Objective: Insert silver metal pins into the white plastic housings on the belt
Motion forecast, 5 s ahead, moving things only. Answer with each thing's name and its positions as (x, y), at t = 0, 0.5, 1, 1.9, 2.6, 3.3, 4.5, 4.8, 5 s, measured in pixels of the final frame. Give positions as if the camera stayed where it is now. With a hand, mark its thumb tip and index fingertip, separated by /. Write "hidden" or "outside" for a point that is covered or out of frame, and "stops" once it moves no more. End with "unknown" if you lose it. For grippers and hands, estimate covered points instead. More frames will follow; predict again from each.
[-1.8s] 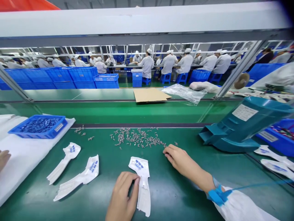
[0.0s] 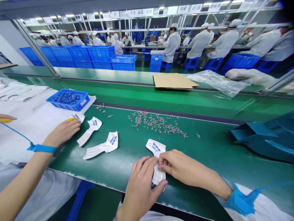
white plastic housing with blue inserts: (158, 160) (159, 159) (164, 159) (188, 99) (266, 104) stops
white plastic housing with blue inserts: (103, 147) (103, 147) (103, 147) (157, 168) (176, 168) (172, 167) (185, 101) (190, 98) (225, 103)
white plastic housing with blue inserts: (77, 118) (77, 118) (77, 118) (77, 118) (77, 118) (77, 118) (105, 138) (137, 156) (144, 159)
left hand: (163, 181)/(159, 161) (162, 180)/(159, 160) (162, 179)/(159, 159) (150, 176)/(150, 162) (165, 181)/(167, 161) (163, 181)/(168, 167) (103, 147)/(104, 142) (132, 167)/(134, 158) unknown
right hand: (161, 165)/(166, 172) (161, 164)/(164, 165) (158, 167)/(164, 164) (188, 113)/(185, 112) (186, 144)/(182, 145) (172, 169)/(173, 174) (180, 103)/(180, 104) (185, 105)/(183, 104) (159, 122)/(156, 123)

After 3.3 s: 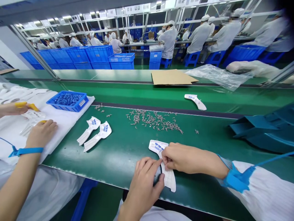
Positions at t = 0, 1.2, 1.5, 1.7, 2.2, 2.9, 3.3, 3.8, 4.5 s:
white plastic housing with blue inserts: (164, 162) (179, 97) (185, 94) (209, 97) stops
white plastic housing with blue inserts: (99, 136) (103, 137) (134, 153) (140, 156) (158, 163) (158, 172) (154, 170) (154, 165) (152, 159)
left hand: (161, 177)/(165, 163) (102, 146)/(103, 141) (131, 164)/(133, 156) unknown
right hand: (168, 165)/(170, 170) (178, 100)/(177, 101) (182, 101)/(180, 101) (156, 120)/(153, 121) (142, 133)/(135, 132) (150, 154)/(147, 147) (152, 156)/(154, 164) (158, 165)/(162, 173) (156, 168)/(156, 161)

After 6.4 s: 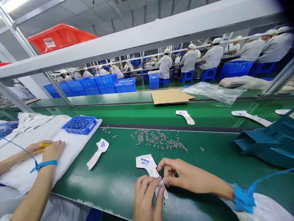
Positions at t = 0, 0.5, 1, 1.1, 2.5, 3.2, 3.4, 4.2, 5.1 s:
white plastic housing with blue inserts: (152, 172) (152, 172) (149, 175) (148, 174) (141, 177) (167, 122) (173, 118) (234, 123) (234, 123)
white plastic housing with blue inserts: (98, 153) (98, 153) (98, 153) (98, 153) (98, 153) (98, 153) (98, 153) (159, 173) (155, 176)
left hand: (158, 188)/(161, 179) (157, 186)/(161, 187) (154, 189)/(153, 180) (159, 193)/(151, 173) (162, 196)/(152, 172) (118, 176)/(116, 166) (115, 174)/(110, 164) (158, 193)/(160, 182) (153, 182)/(155, 180)
right hand: (163, 178)/(160, 173) (155, 182)/(160, 179) (155, 175)/(159, 185) (156, 176)/(161, 185) (154, 173)/(157, 172) (170, 124)/(171, 124) (176, 127)/(174, 125) (174, 147)/(173, 150) (157, 174)/(159, 182)

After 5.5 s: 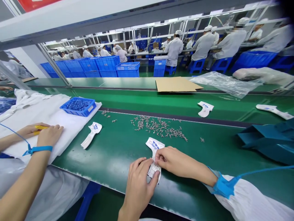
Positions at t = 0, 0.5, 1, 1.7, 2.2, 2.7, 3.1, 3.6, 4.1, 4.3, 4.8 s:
white plastic housing with blue inserts: (156, 158) (156, 158) (162, 142) (180, 104) (264, 111) stops
white plastic housing with blue inserts: (91, 135) (91, 135) (91, 135) (108, 142) (126, 150) (151, 159) (154, 162) stops
white plastic housing with blue inserts: hidden hidden hidden (95, 138) (113, 143) (133, 149) stops
left hand: (155, 172)/(155, 161) (156, 172)/(156, 163) (158, 166)/(162, 158) (114, 149)/(112, 141) (123, 158)/(122, 149) (152, 171)/(150, 158) (158, 176)/(154, 162) (160, 179)/(157, 166) (157, 165)/(159, 161) (157, 164)/(158, 163) (152, 173)/(153, 168)
right hand: (157, 160)/(160, 167) (157, 160)/(158, 159) (168, 151)/(169, 147) (184, 112)/(181, 110) (179, 129)/(175, 130) (171, 137)/(169, 138) (173, 138)/(168, 135) (172, 139)/(171, 141) (160, 161)/(160, 164) (160, 160)/(159, 161) (155, 164)/(156, 172)

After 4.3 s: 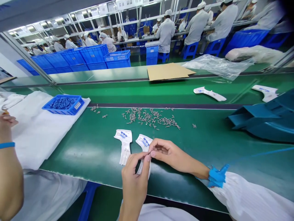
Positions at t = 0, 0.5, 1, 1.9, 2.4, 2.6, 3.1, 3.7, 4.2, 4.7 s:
white plastic housing with blue inserts: (146, 152) (145, 155) (142, 157) (138, 150) (160, 109) (168, 95) stops
white plastic housing with blue inserts: (125, 145) (125, 145) (125, 145) (125, 145) (131, 150) (133, 151) (136, 156) (132, 157) (130, 158) (126, 159)
left hand: (147, 158)/(150, 156) (143, 167)/(145, 162) (147, 170)/(144, 160) (141, 166)/(144, 151) (128, 162)/(130, 152) (98, 147)/(100, 141) (134, 163)/(132, 153) (136, 165)/(138, 160) (139, 167)/(138, 161) (139, 167)/(138, 162)
right hand: (150, 154)/(150, 154) (146, 158)/(147, 165) (147, 159)/(150, 165) (160, 147)/(163, 138) unknown

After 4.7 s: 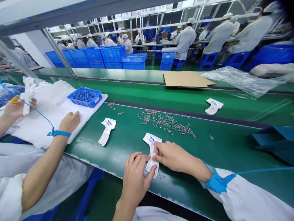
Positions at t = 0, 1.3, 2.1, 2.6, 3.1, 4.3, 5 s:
white plastic housing with blue inserts: (154, 153) (188, 96) (226, 90) stops
white plastic housing with blue inserts: (107, 131) (109, 130) (161, 148) (171, 152) (176, 150) (161, 150) (159, 151)
left hand: (152, 166)/(151, 161) (112, 144)/(109, 136) (153, 168)/(155, 158) (132, 138)/(129, 129) (159, 162)/(165, 160) (158, 166)/(157, 153) (159, 166)/(158, 154)
right hand: (154, 156)/(157, 157) (183, 102)/(182, 103) (194, 123)/(191, 123) (192, 122)/(191, 121) (167, 164)/(166, 154) (158, 152)/(162, 161) (159, 153)/(161, 153)

